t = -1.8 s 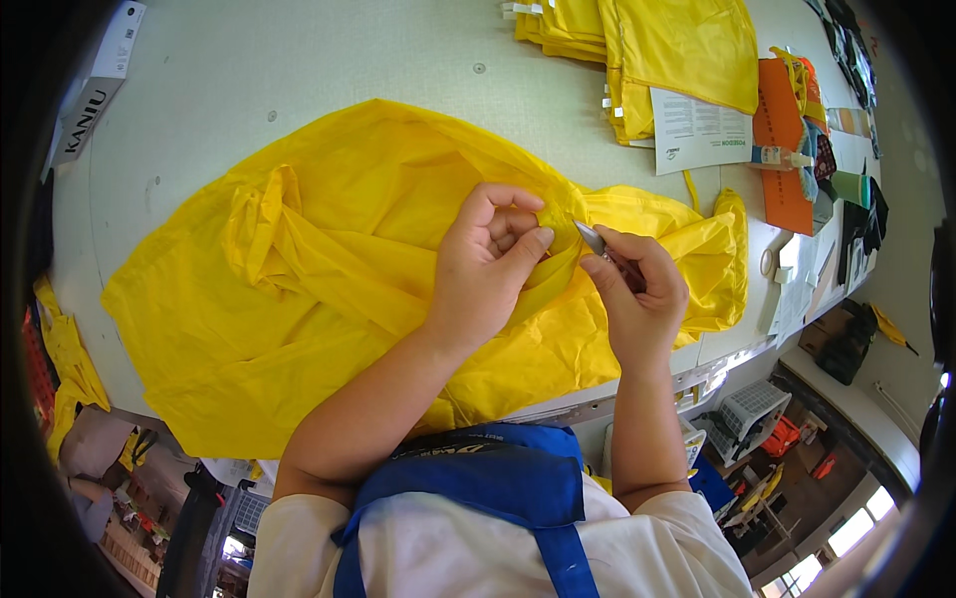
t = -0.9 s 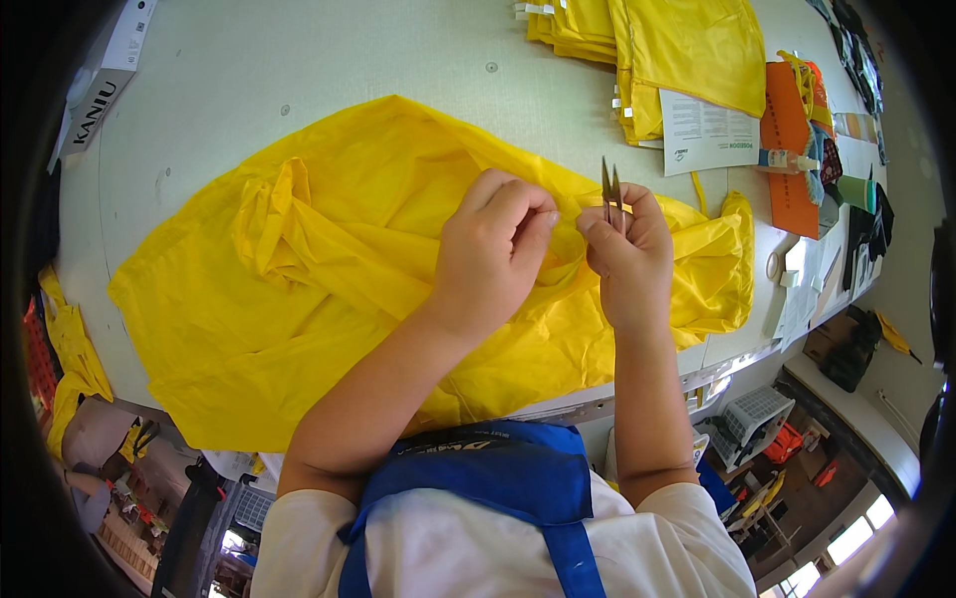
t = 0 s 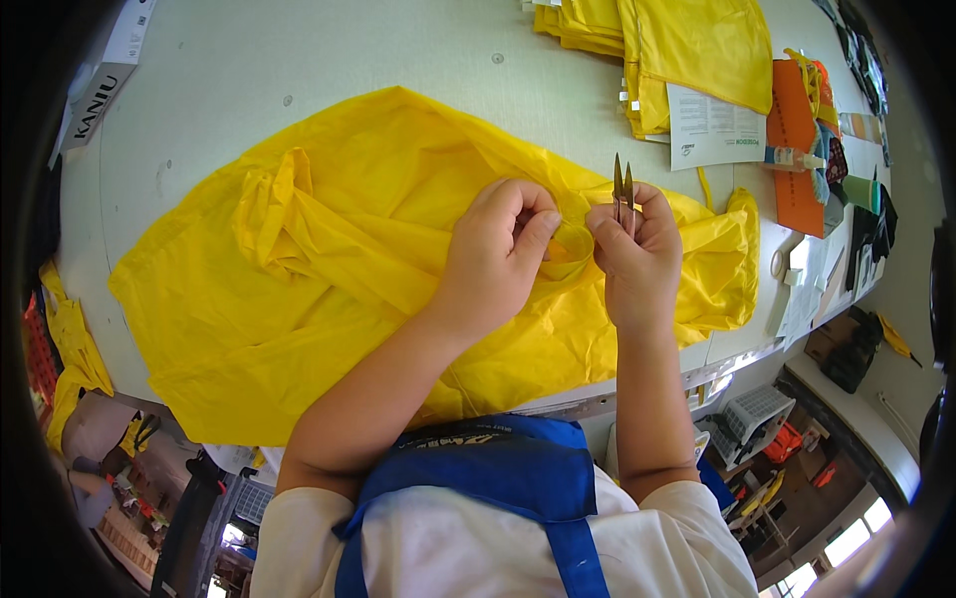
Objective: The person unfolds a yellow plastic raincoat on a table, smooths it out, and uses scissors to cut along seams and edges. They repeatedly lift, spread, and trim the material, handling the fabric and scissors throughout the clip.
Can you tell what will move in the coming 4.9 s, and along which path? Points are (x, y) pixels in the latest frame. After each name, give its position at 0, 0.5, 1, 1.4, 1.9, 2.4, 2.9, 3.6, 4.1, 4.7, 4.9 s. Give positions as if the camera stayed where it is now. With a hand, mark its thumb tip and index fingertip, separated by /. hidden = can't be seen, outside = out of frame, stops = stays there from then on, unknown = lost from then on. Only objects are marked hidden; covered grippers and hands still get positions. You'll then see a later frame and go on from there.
small thread-snip scissors: (624, 202) (593, 283) (602, 267) (597, 270) (600, 264) (631, 240) (621, 239) (599, 172) (616, 187) (645, 188) (616, 227)
left hand: (554, 220)/(547, 220) (547, 216)/(547, 221) (551, 224)/(552, 224) (550, 240)/(546, 239) (554, 246)/(549, 244) (537, 231)/(537, 233) (538, 224)/(540, 225) (545, 234)/(541, 228) (562, 201)/(560, 199) (541, 201)/(544, 200) (540, 200)/(541, 200)
right hand: (595, 215)/(616, 197) (609, 270)/(574, 279) (613, 245)/(581, 277) (602, 244)/(576, 277) (607, 245)/(585, 278) (632, 231)/(612, 256) (614, 256)/(630, 231) (584, 191)/(596, 166) (593, 210)/(592, 184) (618, 211)/(609, 198) (607, 244)/(619, 216)

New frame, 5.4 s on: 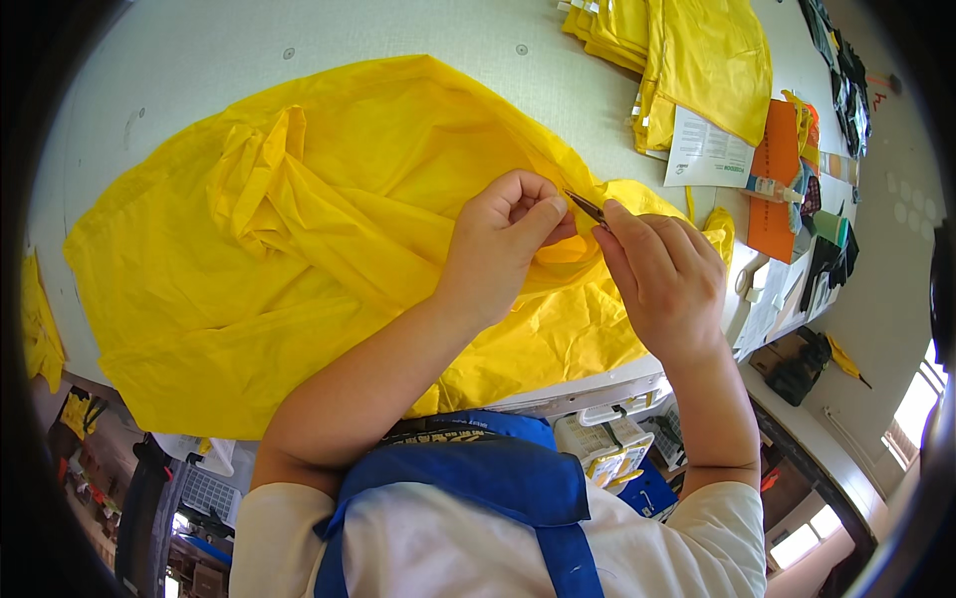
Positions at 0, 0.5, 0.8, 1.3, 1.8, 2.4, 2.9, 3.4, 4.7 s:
yellow plastic raincoat: (406, 245) (406, 244) (404, 244) (402, 242) (384, 258) (421, 253) (450, 243) (380, 234) (260, 416)
small thread-snip scissors: (600, 218) (602, 193) (595, 185) (612, 125) (681, 144) (666, 161) stops
left hand: (560, 201)/(558, 202) (557, 195)/(554, 199) (556, 197)/(554, 201) (540, 190)/(539, 192) (125, 336)/(109, 320) (152, 226)/(141, 190) (565, 62)/(526, 70) (512, 48)/(507, 17) (372, 566)/(374, 514)
right hand: (609, 238)/(616, 207) (618, 219)/(619, 183) (622, 215)/(622, 198) (624, 150)/(639, 124) (680, 145)/(698, 138) (661, 250)/(664, 246) (699, 238)/(700, 233) (682, 242)/(681, 240) (515, 279)/(535, 278)

